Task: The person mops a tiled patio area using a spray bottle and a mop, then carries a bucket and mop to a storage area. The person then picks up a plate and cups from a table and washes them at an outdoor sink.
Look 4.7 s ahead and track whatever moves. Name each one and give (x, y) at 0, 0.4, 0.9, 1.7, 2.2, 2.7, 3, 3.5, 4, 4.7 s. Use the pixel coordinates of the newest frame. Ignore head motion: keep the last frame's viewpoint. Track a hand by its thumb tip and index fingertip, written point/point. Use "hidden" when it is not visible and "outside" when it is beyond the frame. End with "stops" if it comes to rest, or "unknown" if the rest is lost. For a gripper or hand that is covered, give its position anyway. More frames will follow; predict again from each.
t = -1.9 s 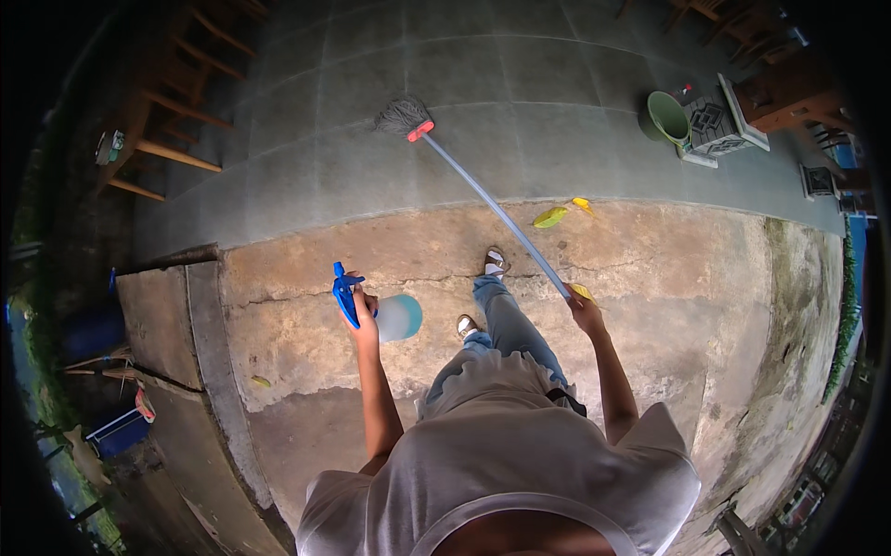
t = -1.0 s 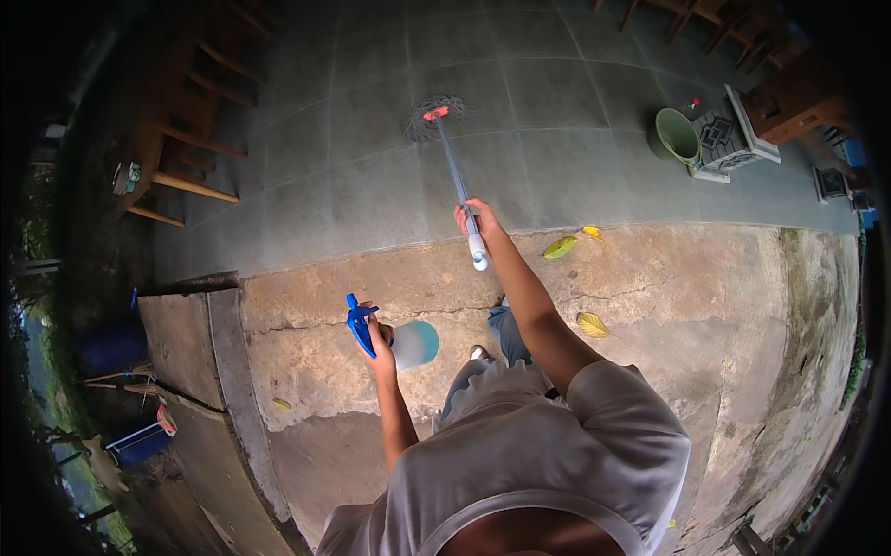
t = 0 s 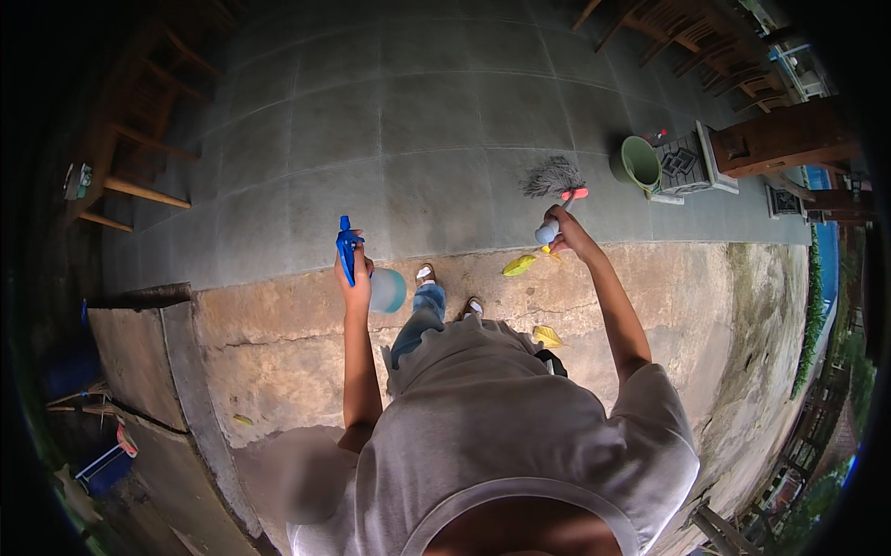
string mop with blue-grey pole: (567, 206) (524, 218) (534, 209) (548, 218) (549, 219) (550, 217) (544, 218) (542, 214) (561, 209) (588, 100)
spray bottle with blue trigger: (374, 284) (372, 272) (406, 262) (459, 260) (457, 264) (461, 269) (454, 267) (445, 259) (468, 244) (398, 263)
left hand: (359, 245)/(361, 236) (363, 221)/(368, 217) (376, 210)/(382, 207) (422, 222)/(422, 228) (410, 229)/(413, 239) (419, 237)/(421, 244) (407, 236)/(408, 241) (408, 234)/(405, 239) (419, 207)/(427, 210) (361, 240)/(358, 230)
right hand: (553, 207)/(542, 219) (467, 280)/(473, 266) (472, 280)/(464, 244) (498, 289)/(502, 244) (493, 290)/(495, 245) (497, 291)/(498, 248) (491, 288)/(488, 246) (490, 279)/(479, 240) (513, 256)/(516, 227) (640, 36)/(641, 50)

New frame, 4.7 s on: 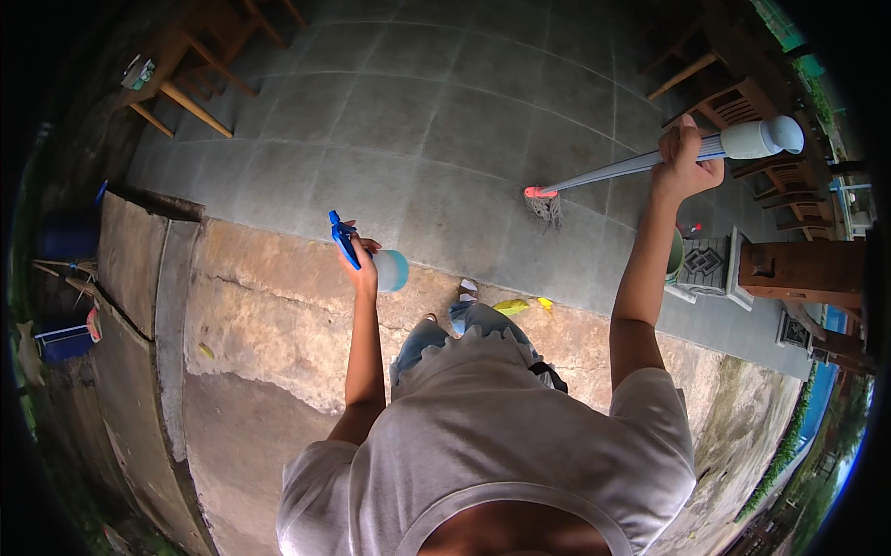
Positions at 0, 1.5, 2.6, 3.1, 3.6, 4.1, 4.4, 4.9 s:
string mop with blue-grey pole: (606, 172) (466, 248) (542, 286) (529, 270) (481, 251) (509, 276) (520, 290) (496, 271)
spray bottle with blue trigger: (379, 265) (385, 362) (432, 370) (416, 358) (430, 369) (437, 391) (432, 375) (427, 371)
left hand: (352, 232)/(353, 222) (357, 334)/(355, 322) (397, 352)/(392, 342) (380, 340)/(376, 331) (391, 355)/(386, 344) (398, 373)/(391, 363) (392, 359)/(386, 348) (388, 354)/(384, 341)
right hand: (686, 120)/(682, 135) (532, 315)/(530, 300) (634, 345)/(630, 335) (612, 327)/(610, 319) (505, 279)/(503, 267) (539, 299)/(534, 293) (554, 322)/(548, 313) (512, 287)/(509, 280)

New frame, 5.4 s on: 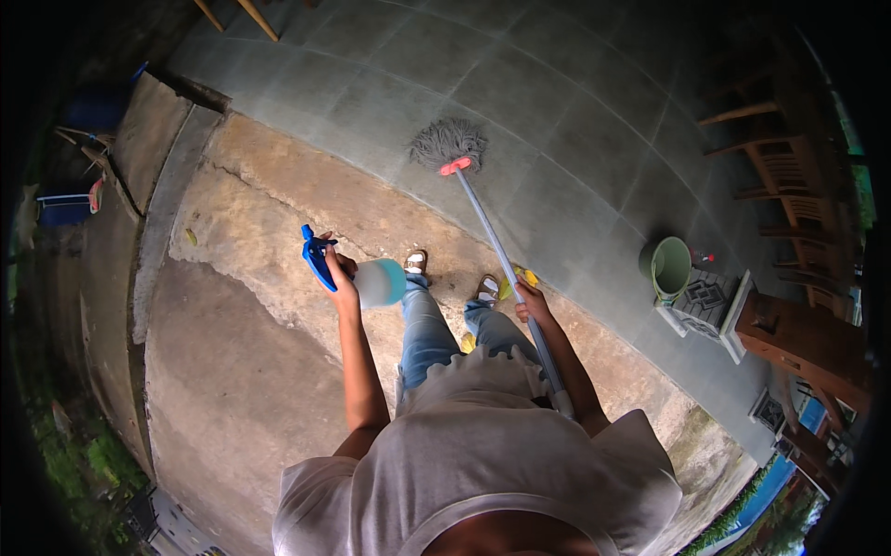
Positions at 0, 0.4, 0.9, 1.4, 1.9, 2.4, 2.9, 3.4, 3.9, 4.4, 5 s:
string mop with blue-grey pole: (496, 243) (483, 216) (494, 238) (490, 233) (493, 242) (451, 186) (488, 214) (389, 121) (457, 157) (555, 354) (579, 233)
spray bottle with blue trigger: (365, 281) (358, 282) (355, 292) (359, 303) (368, 299) (331, 293) (313, 259) (298, 281) (324, 293) (489, 270) (456, 323)
left hand: (328, 246)/(328, 234) (322, 243)/(323, 231) (317, 260)/(319, 248) (320, 269)/(320, 257) (327, 267)/(326, 256) (295, 259)/(296, 247) (284, 228)/(286, 218) (267, 252)/(270, 244) (293, 258)/(293, 245) (482, 218)/(481, 209) (445, 277)/(443, 258)
right hand: (516, 285)/(516, 275) (495, 234)/(492, 229) (513, 273)/(512, 263) (508, 261)/(505, 254) (512, 278)/(512, 267) (463, 230)/(461, 222) (587, 328)/(589, 314) (422, 165)/(424, 165) (524, 241)/(535, 252) (553, 487)/(550, 499) (565, 304)/(555, 317)

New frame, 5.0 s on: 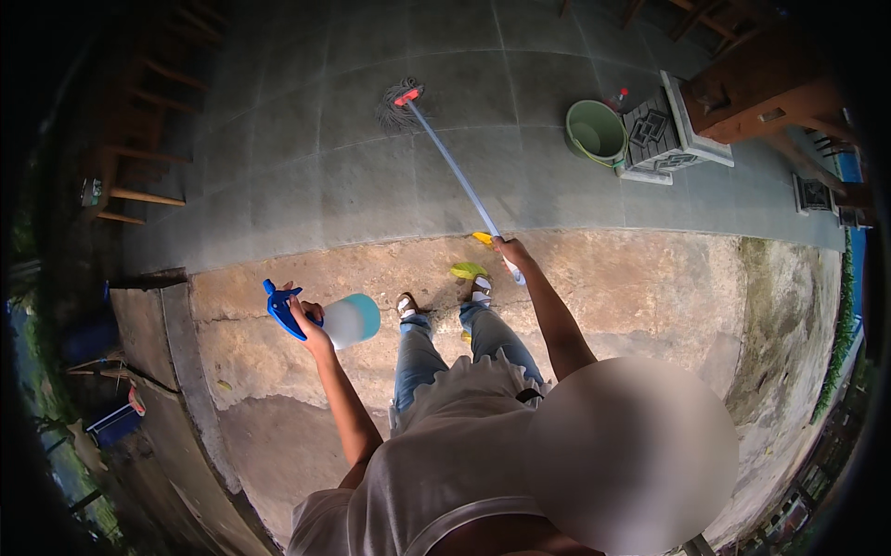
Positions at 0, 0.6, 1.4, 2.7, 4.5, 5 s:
string mop with blue-grey pole: (457, 171) (480, 277) (468, 214) (484, 370) (516, 289) (611, 258)
spray bottle with blue trigger: (334, 322) (336, 363) (310, 392) (315, 361) (347, 343) (432, 307)
left hand: (291, 296)/(291, 284) (302, 342)/(303, 330) (277, 368)/(279, 356) (300, 336)/(305, 325) (334, 320)/(341, 307) (436, 271)/(442, 257)
right hand: (494, 238)/(498, 255) (529, 402)/(529, 408) (476, 276)/(481, 272) (463, 488)/(459, 485) (502, 376)/(501, 384) (642, 319)/(629, 296)

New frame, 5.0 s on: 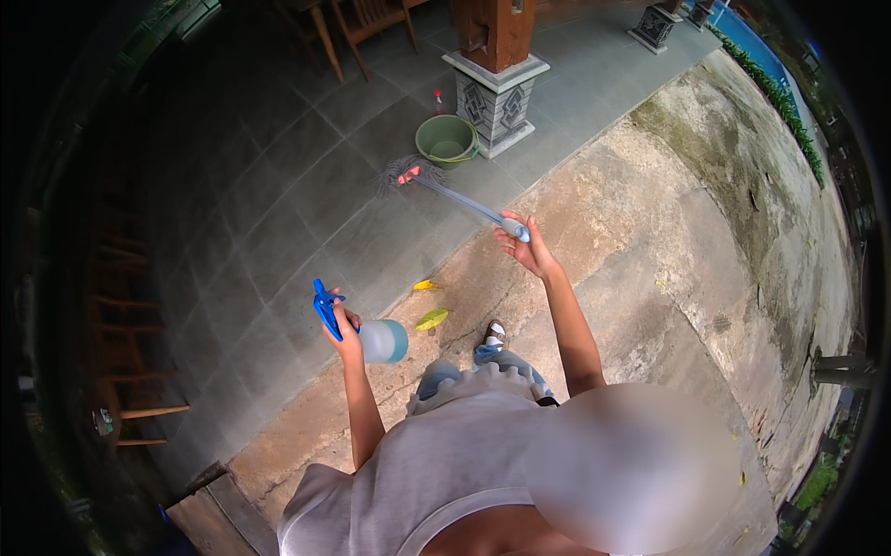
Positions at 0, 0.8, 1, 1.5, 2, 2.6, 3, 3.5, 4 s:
string mop with blue-grey pole: (459, 199) (484, 71) (495, 38) outside (500, 51) (464, 60) (449, 63) (457, 62) (431, 88)
spray bottle with blue trigger: (369, 338) (412, 187) (413, 157) (421, 126) (441, 114) (438, 145) (446, 170) (446, 183) (446, 183)
left hand: (335, 299)/(337, 289) (381, 165)/(379, 162) (381, 140)/(380, 139) (390, 112)/(386, 113) (418, 104)/(414, 104) (442, 139)/(424, 138) (453, 172)/(433, 168) (457, 196)/(453, 206) (437, 199)/(429, 213)
right hand: (524, 218)/(505, 213) (525, 18)/(528, 31) outside outside (485, 35)/(494, 44) (447, 44)/(453, 49) (428, 46)/(433, 50) (437, 43)/(442, 47) (405, 84)/(410, 88)

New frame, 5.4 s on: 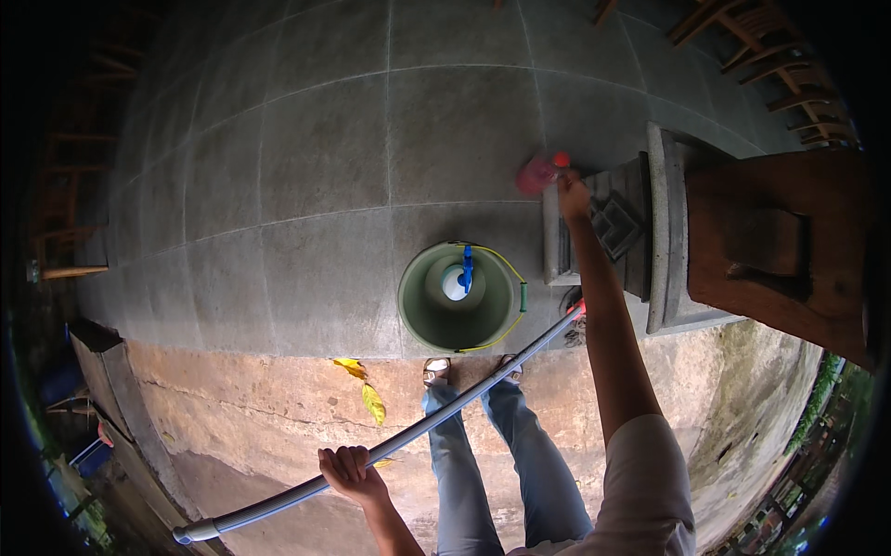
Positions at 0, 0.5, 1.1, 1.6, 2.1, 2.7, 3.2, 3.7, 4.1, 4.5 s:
string mop with blue-grey pole: (439, 416) (430, 418) (404, 443) (408, 463) (406, 461) (401, 457) (391, 432) (401, 484) hidden hidden
spray bottle with blue trigger: (458, 281) (458, 281) (458, 281) (458, 281) (458, 281) (458, 281) (458, 281) (479, 285) (515, 283) (516, 399)
pink bottle with red cap: (540, 172) (536, 185) (542, 306) (491, 342) (454, 326) (439, 329) (439, 329) (466, 331) (530, 345) (561, 436)
green plastic bucket: (459, 296) (459, 296) (459, 296) (459, 296) (459, 296) (459, 296) (450, 306) (482, 311) (537, 317) (556, 430)
left hand: (318, 455)/(338, 472) (316, 451)/(338, 469) (335, 442)/(353, 461) (350, 461)/(366, 476) (345, 463)/(363, 481) (332, 470)/(352, 489) (339, 422)/(357, 439) (335, 465)/(355, 497) unknown
right hand: (550, 183)/(566, 171) (540, 187)/(552, 175) (556, 319)/(569, 304) (505, 360)/(515, 343) (453, 343)/(459, 326) (491, 318)/(508, 312) (461, 302)/(460, 308) (475, 306)/(478, 315) (540, 327)/(552, 291) (519, 521)/(504, 473)

